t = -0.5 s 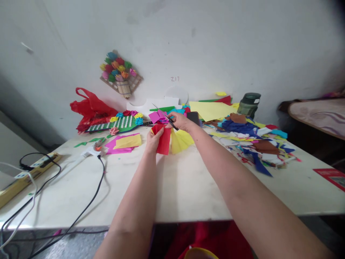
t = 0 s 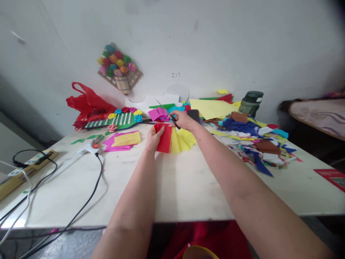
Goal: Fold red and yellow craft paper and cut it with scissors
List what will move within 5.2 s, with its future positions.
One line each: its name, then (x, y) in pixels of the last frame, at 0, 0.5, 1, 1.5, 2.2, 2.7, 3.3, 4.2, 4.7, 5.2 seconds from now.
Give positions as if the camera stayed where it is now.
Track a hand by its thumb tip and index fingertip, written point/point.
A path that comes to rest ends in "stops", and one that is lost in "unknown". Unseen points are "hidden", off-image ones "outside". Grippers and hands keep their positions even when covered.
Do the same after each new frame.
black-handled scissors: (171, 118) (172, 119) (171, 121) (171, 123) (172, 123) (176, 128) (178, 140) (178, 142) (174, 143) (174, 142)
long yellow paper strip: (182, 140) (184, 142) (183, 144) (182, 146) (182, 146) (176, 145) (172, 135) (173, 132) (176, 131) (177, 131)
left hand: (165, 127)/(163, 127) (169, 129)/(167, 131) (169, 129)/(169, 132) (171, 130)/(168, 132) (171, 133)/(168, 134) (166, 131)/(162, 132) (162, 129)/(160, 130) stops
right hand: (168, 127)/(168, 118) (170, 128)/(169, 120) (169, 129)/(169, 121) (169, 131)/(168, 123) (170, 130)/(169, 122) (169, 130)/(174, 127) (172, 137)/(175, 142) (172, 138)/(175, 146) (168, 137)/(171, 144) (166, 137)/(171, 143)

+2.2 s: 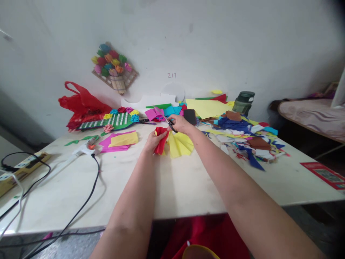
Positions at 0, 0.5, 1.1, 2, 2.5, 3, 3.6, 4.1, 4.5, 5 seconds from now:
red paper square: (161, 140) (159, 137) (158, 136) (158, 135) (160, 135) stops
black-handled scissors: (169, 122) (174, 127) (175, 139) (176, 140) (172, 142) stops
long yellow paper strip: (180, 145) (173, 144) (169, 134) (170, 131) (173, 131) stops
left hand: (168, 132)/(165, 133) (163, 131)/(160, 132) (160, 128)/(158, 129) stops
right hand: (167, 129)/(167, 122) (166, 129)/(171, 126) (169, 136)/(172, 141) (170, 137)/(173, 145) (165, 136)/(169, 143) (164, 136)/(168, 142) (163, 137)/(168, 142) (162, 137)/(167, 141) (161, 138)/(167, 141) (164, 137)/(169, 141)

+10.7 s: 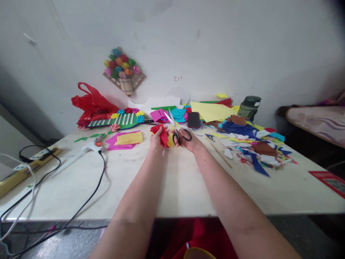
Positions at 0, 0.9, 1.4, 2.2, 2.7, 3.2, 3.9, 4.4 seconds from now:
red paper square: (162, 134) (162, 135) (172, 137) (174, 134) (175, 134) (176, 134) (174, 133) (172, 134)
black-handled scissors: (178, 129) (182, 139) hidden hidden (185, 143) stops
yellow paper square: hidden hidden (161, 132) (178, 147) (177, 147) (165, 136) (165, 136) (140, 129)
left hand: (162, 127)/(163, 127) (165, 127)/(165, 128) (173, 129)/(171, 129) (172, 131)/(172, 134) (170, 133)/(170, 135) (171, 131)/(169, 134) (165, 129)/(161, 135) (132, 126)/(131, 131)
right hand: (179, 128)/(172, 133) (183, 139)/(185, 138) (176, 134)/(178, 138) (185, 129)/(185, 131) (185, 128)/(184, 132) (182, 129)/(182, 133) (180, 130)/(184, 138) (179, 132)/(184, 139)

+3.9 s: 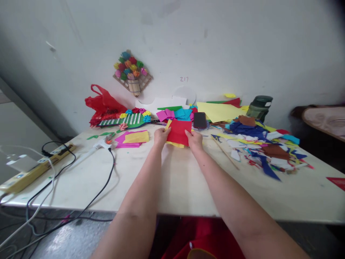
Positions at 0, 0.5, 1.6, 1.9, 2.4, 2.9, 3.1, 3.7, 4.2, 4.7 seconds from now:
red paper square: (180, 132) (178, 134) (178, 131) (172, 131) (167, 128) (165, 127) (163, 125) (170, 126) (172, 129) (190, 126)
black-handled scissors: (190, 142) (190, 142) (190, 142) (190, 142) (188, 138) (197, 131) (202, 139) (201, 138) (207, 141) (215, 146)
yellow paper square: (170, 135) (146, 128) (140, 134) stops
left hand: (171, 129)/(167, 134) (140, 125)/(139, 130) (170, 124)/(169, 131) (164, 125)/(165, 131) (158, 125)/(160, 128) (156, 125)/(159, 127) (156, 125)/(158, 126) (163, 123)/(165, 126) (165, 123)/(166, 128) (170, 126)/(168, 132)
right hand: (185, 130)/(189, 138) (184, 131)/(190, 139) (190, 127)/(187, 133) (192, 137)/(193, 135) (191, 141)/(191, 138) (199, 136)/(200, 132) (203, 142)/(206, 137) (203, 134)/(204, 131) (202, 137)/(205, 137) (194, 125)/(195, 124)

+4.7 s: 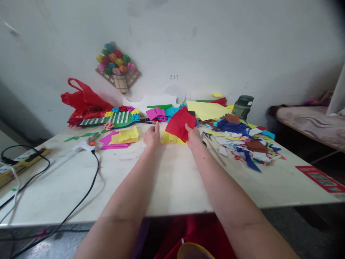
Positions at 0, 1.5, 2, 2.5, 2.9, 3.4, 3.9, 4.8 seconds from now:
red paper square: (180, 124) (178, 129) (194, 124) (196, 127) (178, 126) (171, 136) stops
long yellow paper strip: (170, 137) (166, 140) (172, 137) (173, 135) (166, 139) (188, 136) stops
left hand: (160, 124)/(158, 130) (163, 132)/(160, 132) (159, 128)/(157, 130) (160, 128)/(158, 131) (162, 128)/(163, 131) (160, 131)/(165, 130) (160, 132)/(165, 130) unknown
right hand: (185, 124)/(185, 122) (183, 127)/(182, 125) (198, 123)/(197, 121) (201, 127)/(200, 125) (184, 123)/(184, 121) (174, 131)/(174, 131) stops

